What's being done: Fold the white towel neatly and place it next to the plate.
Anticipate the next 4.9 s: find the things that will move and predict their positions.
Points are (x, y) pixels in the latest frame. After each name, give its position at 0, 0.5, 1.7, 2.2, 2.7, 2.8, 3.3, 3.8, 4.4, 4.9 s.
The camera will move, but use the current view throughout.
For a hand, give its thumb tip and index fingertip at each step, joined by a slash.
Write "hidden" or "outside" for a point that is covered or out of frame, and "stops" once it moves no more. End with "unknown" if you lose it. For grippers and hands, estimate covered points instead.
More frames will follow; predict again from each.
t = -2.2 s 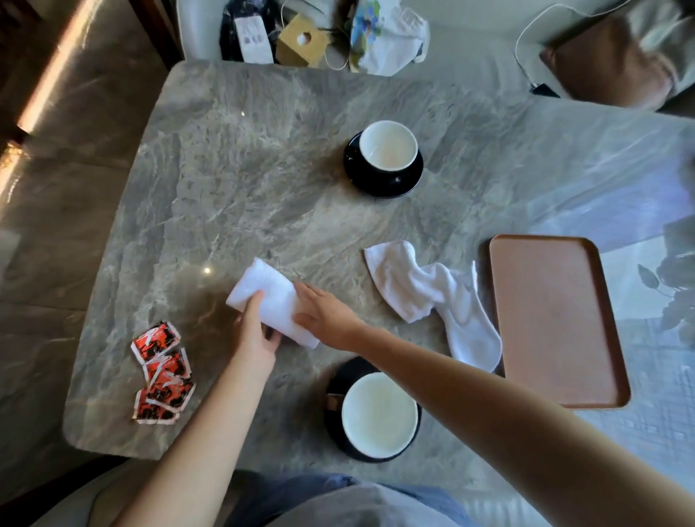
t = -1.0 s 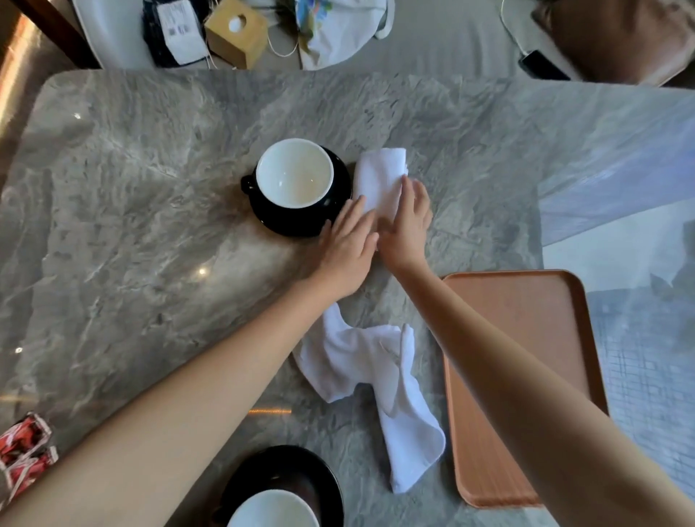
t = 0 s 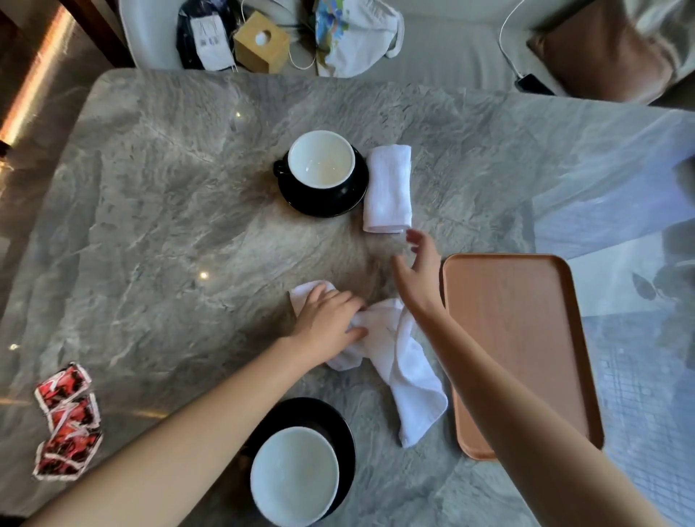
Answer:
white towel: (386, 342) (352, 364) (118, 328) (236, 370) (250, 361) (249, 363) (236, 356) (232, 351) (220, 354) (240, 341)
left hand: (368, 327)/(363, 307) (288, 348)/(280, 344) outside (179, 434)/(184, 409) (226, 440)/(230, 418) (221, 422)/(218, 432) (144, 372)/(153, 382) (137, 366)/(153, 373) (136, 381)/(133, 375) (219, 385)/(195, 342)
right hand: (395, 256)/(406, 235) (364, 327)/(355, 314) (272, 256)/(251, 238) (338, 340)/(312, 329) (344, 363)/(354, 331) (351, 362)/(352, 329) (309, 287)/(302, 275) (292, 271)/(285, 262) (275, 278)/(273, 258) (231, 375)/(215, 338)

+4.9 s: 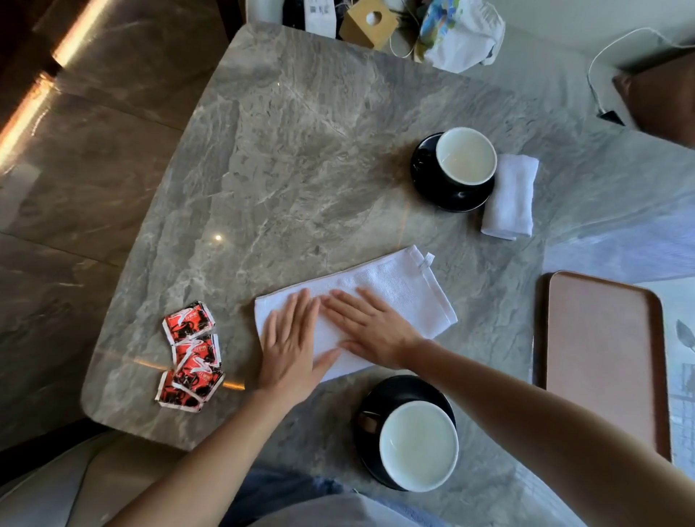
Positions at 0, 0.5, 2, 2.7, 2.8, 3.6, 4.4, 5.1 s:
white towel: (353, 312) (345, 311) (320, 294) (320, 292) (319, 292) (321, 286) (321, 298) (318, 328)
left hand: (337, 349)/(311, 305) (336, 350)/(303, 300) (279, 398)/(280, 354) (288, 385)/(289, 344) (293, 388)/(290, 343) (271, 343)/(274, 335) (275, 330)/(276, 331) (271, 320)/(282, 327)
right hand: (342, 343)/(329, 305) (390, 306)/(380, 272) (347, 323)/(346, 269) (353, 369)/(326, 345) (354, 366)/(326, 346) (351, 365)/(351, 344) (377, 312)/(375, 324) (369, 316)/(360, 326)

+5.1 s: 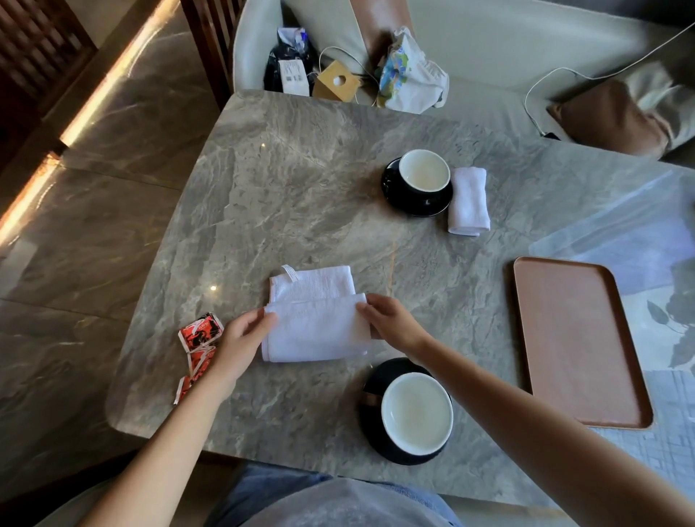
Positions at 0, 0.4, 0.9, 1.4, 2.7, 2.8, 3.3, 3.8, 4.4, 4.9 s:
left hand: (275, 313)/(285, 318) (277, 288)/(282, 290) (274, 288)/(274, 298) (275, 286)/(275, 297) (309, 325)/(292, 289) (310, 325)/(293, 289) (310, 324)/(295, 287) (306, 358)/(303, 337) (290, 342)/(294, 330) (287, 311)/(287, 309)
right hand: (359, 303)/(353, 315) (356, 279)/(349, 289) (355, 278)/(351, 286) (352, 274)/(353, 273) (315, 318)/(323, 277) (316, 318)/(323, 277) (317, 319)/(322, 276) (339, 356)/(334, 333) (340, 323)/(339, 315) (351, 297)/(343, 289)

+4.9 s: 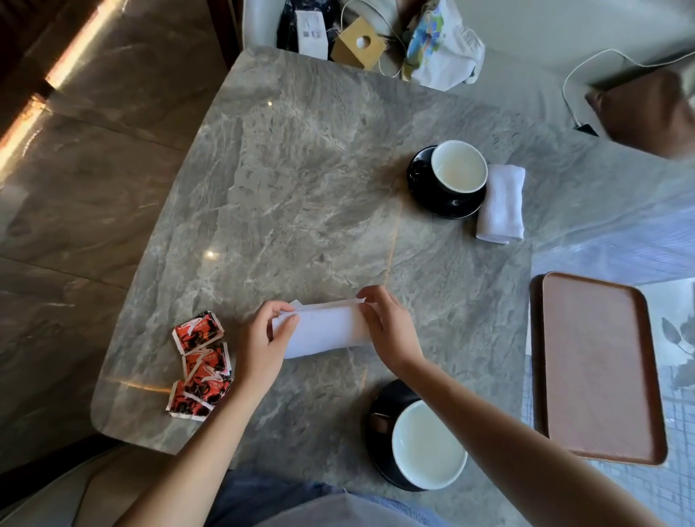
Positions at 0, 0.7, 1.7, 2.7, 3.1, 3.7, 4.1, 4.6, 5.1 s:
white towel: (324, 327) (322, 324) (324, 323) (329, 330) (331, 335) (327, 339) (330, 338) (327, 340) (327, 343)
left hand: (294, 318)/(294, 315) (295, 305)/(282, 312) (286, 306)/(266, 280) (304, 340)/(296, 338) (301, 322)/(293, 326) (293, 334)/(285, 328) (293, 331)/(292, 310) (322, 360)/(311, 319) (312, 360)/(295, 318)
right hand: (366, 307)/(357, 297) (364, 293)/(355, 289) (367, 294)/(360, 274) (356, 332)/(363, 321) (364, 318)/(368, 312) (362, 314)/(361, 299) (367, 309)/(366, 299) (337, 340)/(340, 298) (352, 333)/(346, 306)

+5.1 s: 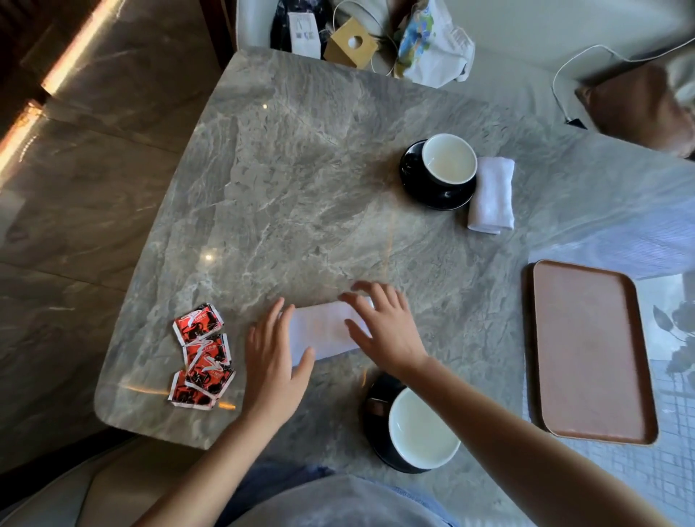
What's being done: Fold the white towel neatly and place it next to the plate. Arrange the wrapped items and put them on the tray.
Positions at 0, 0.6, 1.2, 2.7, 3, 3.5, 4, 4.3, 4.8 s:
white towel: (324, 329) (324, 334) (369, 319) (490, 425) (491, 427) (474, 393) stops
left hand: (309, 347)/(292, 308) (302, 329)/(294, 342) (342, 300)/(342, 293) (469, 376)/(474, 370) (469, 362)/(469, 349) (392, 337)/(390, 281) (263, 340)/(226, 289) (198, 378)/(173, 349) (197, 395)/(185, 369)
right hand: (348, 321)/(341, 295) (354, 332)/(341, 314) (383, 323)/(388, 277) (493, 435)/(498, 435) (499, 427)/(507, 413) (456, 359)/(483, 317) (305, 339)/(318, 282) (219, 362)/(223, 303) (208, 379)/(203, 350)

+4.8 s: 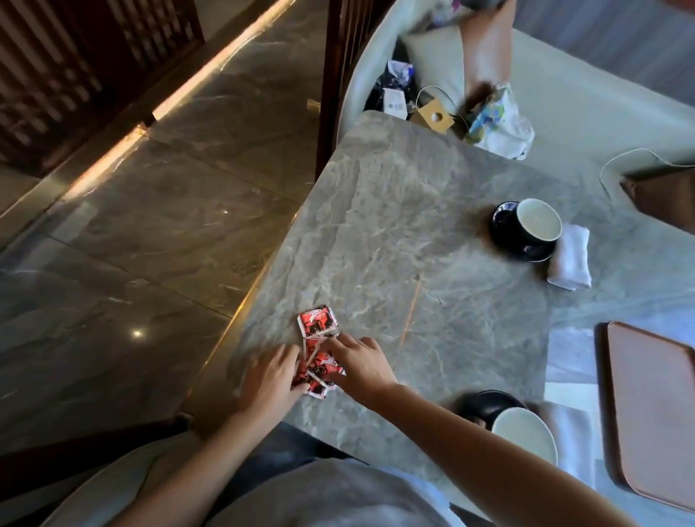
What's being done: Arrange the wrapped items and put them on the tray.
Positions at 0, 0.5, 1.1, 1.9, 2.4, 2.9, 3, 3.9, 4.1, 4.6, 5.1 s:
red and black packet: (317, 321) (317, 321) (317, 321) (317, 321) (315, 323) (331, 333) (316, 341) (306, 362) (309, 361) (352, 366) (495, 388)
red and black packet: (317, 348) (317, 348) (311, 350) (308, 356) (292, 358) (290, 360) (294, 366) hidden hidden hidden hidden
red and black packet: (326, 368) (328, 381) (290, 362) (280, 362) hidden hidden hidden hidden hidden hidden hidden
red and black packet: (311, 385) (291, 359) (277, 379) hidden hidden hidden hidden hidden hidden hidden hidden
left hand: (308, 385)/(301, 359) (295, 366)/(294, 353) (299, 354)/(296, 351) (292, 337)/(301, 345) (299, 361)/(309, 348) (288, 337)/(305, 342) (297, 342)/(313, 344) (316, 356)/(326, 342) (317, 358)/(328, 346) (355, 365)/(369, 355) (493, 382)/(511, 378)
right hand: (325, 370)/(322, 344) (334, 364)/(332, 361) (307, 338)/(298, 340) (313, 355)/(326, 347) (323, 318)/(299, 306) (333, 329)/(337, 324) (318, 339)/(326, 332) (292, 379)/(288, 316) (296, 384)/(292, 316) (340, 377)/(354, 319) (512, 381)/(502, 383)

